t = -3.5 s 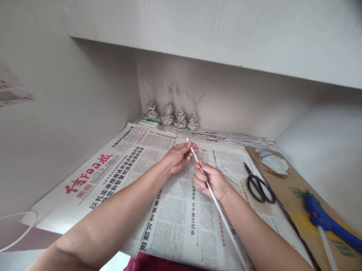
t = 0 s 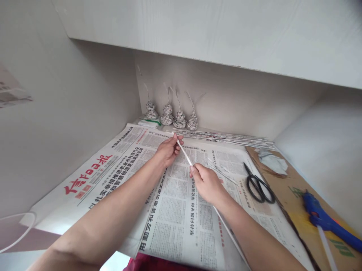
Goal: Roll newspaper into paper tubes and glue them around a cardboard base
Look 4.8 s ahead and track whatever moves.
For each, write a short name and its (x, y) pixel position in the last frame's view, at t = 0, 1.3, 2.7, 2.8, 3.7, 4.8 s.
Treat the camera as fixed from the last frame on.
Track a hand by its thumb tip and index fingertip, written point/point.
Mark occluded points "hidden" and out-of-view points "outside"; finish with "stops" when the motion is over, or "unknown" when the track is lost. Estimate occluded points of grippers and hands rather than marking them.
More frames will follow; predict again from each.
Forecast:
rolled white paper tube: (215, 209) (208, 201) (211, 203) (216, 202) (211, 204) (213, 206)
left hand: (177, 134)/(182, 138) (180, 135)/(184, 140) (186, 139)/(190, 143) (186, 138)/(190, 142) (187, 140)/(191, 145) (192, 146)/(196, 147)
right hand: (192, 167)/(192, 177) (191, 165)/(191, 177) (194, 162)/(195, 173) (196, 161)/(198, 172) (193, 162)/(192, 172) (197, 161)/(194, 170)

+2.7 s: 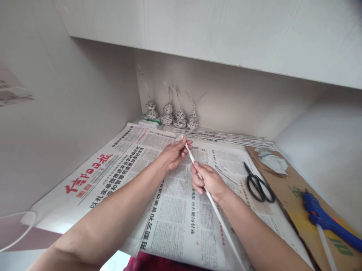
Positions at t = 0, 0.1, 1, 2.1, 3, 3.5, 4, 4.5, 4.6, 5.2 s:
rolled white paper tube: (212, 202) (216, 201) (212, 203) (214, 205) (217, 203) (217, 205) (223, 210) (222, 213) (223, 214) (220, 214)
left hand: (187, 138)/(191, 142) (186, 138)/(191, 141) (187, 140)/(192, 144) (193, 146)/(196, 147) (195, 152)/(199, 147) (195, 152)/(199, 147) (208, 165)/(209, 160) (207, 163)/(205, 159) stops
right hand: (195, 161)/(195, 172) (197, 160)/(198, 171) (194, 162)/(192, 171) (197, 160)/(194, 169) (198, 159)/(196, 166) (199, 157)/(196, 166) (201, 160)/(204, 160) (205, 156)/(207, 160) stops

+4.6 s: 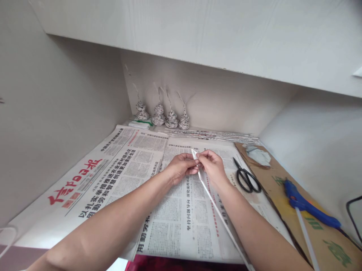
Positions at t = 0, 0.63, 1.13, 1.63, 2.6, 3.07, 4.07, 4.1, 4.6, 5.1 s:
rolled white paper tube: (216, 207) (213, 207) (218, 209) (217, 223) (223, 223) (222, 223) (222, 224) stops
blue hot glue gun: (299, 201) (299, 201) (299, 201) (299, 201) (314, 191) (241, 186) (235, 186) (235, 186) (234, 188) (233, 188)
left hand: (199, 161)/(196, 158) (199, 161)/(198, 159) (188, 150)/(188, 151) (193, 155)/(193, 156) (199, 162)/(200, 159) (207, 168)/(206, 164) (209, 169)/(208, 163) (209, 169)/(208, 163) (209, 169)/(210, 161) (209, 171)/(211, 160)
right hand: (197, 155)/(200, 157) (198, 153)/(199, 157) (199, 156)/(195, 164) (199, 179)/(197, 188) (302, 198)/(295, 192) (242, 202)/(236, 187) (235, 197)/(228, 186) (235, 197)/(228, 186) (233, 194)/(231, 191) (233, 196)/(231, 196)

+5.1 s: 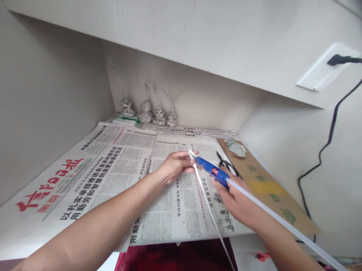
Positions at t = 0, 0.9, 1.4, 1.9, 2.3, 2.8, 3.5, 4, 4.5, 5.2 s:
rolled white paper tube: (209, 206) (214, 212) (214, 212) (212, 208) (210, 205) (213, 207) (210, 205) (209, 203) (212, 202) (209, 202)
blue hot glue gun: (215, 172) (269, 185) (265, 184) (269, 183) stops
left hand: (196, 162)/(198, 153) (197, 163)/(197, 160) (197, 161)/(197, 159) (195, 159)/(195, 158) (193, 157)/(193, 155) (194, 158)/(195, 155) (194, 155)/(196, 157) (192, 156)/(195, 155) (191, 155)/(194, 155) (186, 149)/(188, 149)
right hand: (216, 180)/(215, 180) (272, 194)/(266, 180) (279, 194)/(266, 181) (280, 184)/(267, 175) (197, 175)/(195, 183) (202, 175)/(201, 184) (199, 170)/(194, 179) (194, 169)/(196, 177) (197, 166)/(195, 177) (197, 169)/(195, 181)

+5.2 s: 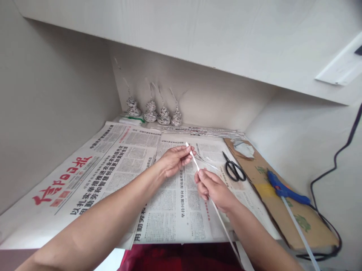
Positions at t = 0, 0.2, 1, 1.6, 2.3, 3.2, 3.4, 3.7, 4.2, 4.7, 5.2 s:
left hand: (191, 149)/(193, 149) (191, 149)/(194, 148) (192, 150)/(195, 149) (192, 151)/(195, 150) (196, 155)/(200, 150) (196, 155)/(199, 152) (196, 155)/(200, 152) (196, 155)/(200, 152) (198, 154)/(199, 154) (200, 155)/(200, 151) (203, 160)/(204, 154)
right hand: (202, 170)/(200, 182) (202, 169)/(200, 181) (198, 167)/(200, 178) (201, 166)/(199, 177) (202, 166)/(202, 176) (200, 170)/(198, 176) (201, 170)/(198, 176) (201, 169)/(197, 176) (200, 172)/(201, 177) (201, 160)/(201, 160) (200, 152)/(200, 157)

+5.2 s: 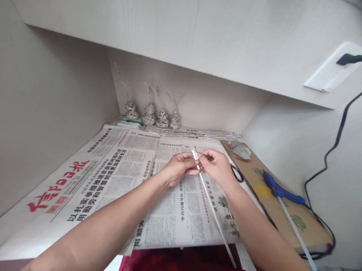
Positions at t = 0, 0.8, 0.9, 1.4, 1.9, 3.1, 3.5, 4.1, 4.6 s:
rolled white paper tube: (212, 205) (214, 210) (216, 212) (216, 214) (212, 209) (214, 209) stops
blue hot glue gun: (278, 190) (278, 190) (273, 183) (276, 186) (230, 178) (219, 176) (220, 176) (221, 177) (225, 177)
left hand: (202, 162)/(202, 157) (199, 161)/(196, 159) (198, 160)/(196, 160) (197, 160)/(196, 160) (200, 162)/(197, 162) (201, 164)/(199, 161) (201, 163)/(199, 161) (201, 163)/(199, 159) (202, 164)/(201, 157)
right hand: (199, 155)/(198, 160) (251, 166)/(247, 168) (273, 177)/(268, 175) (287, 194)/(279, 181) (229, 190)/(223, 187) (222, 187)/(218, 183) (223, 187)/(219, 182) (223, 187)/(219, 179) (225, 186)/(222, 179)

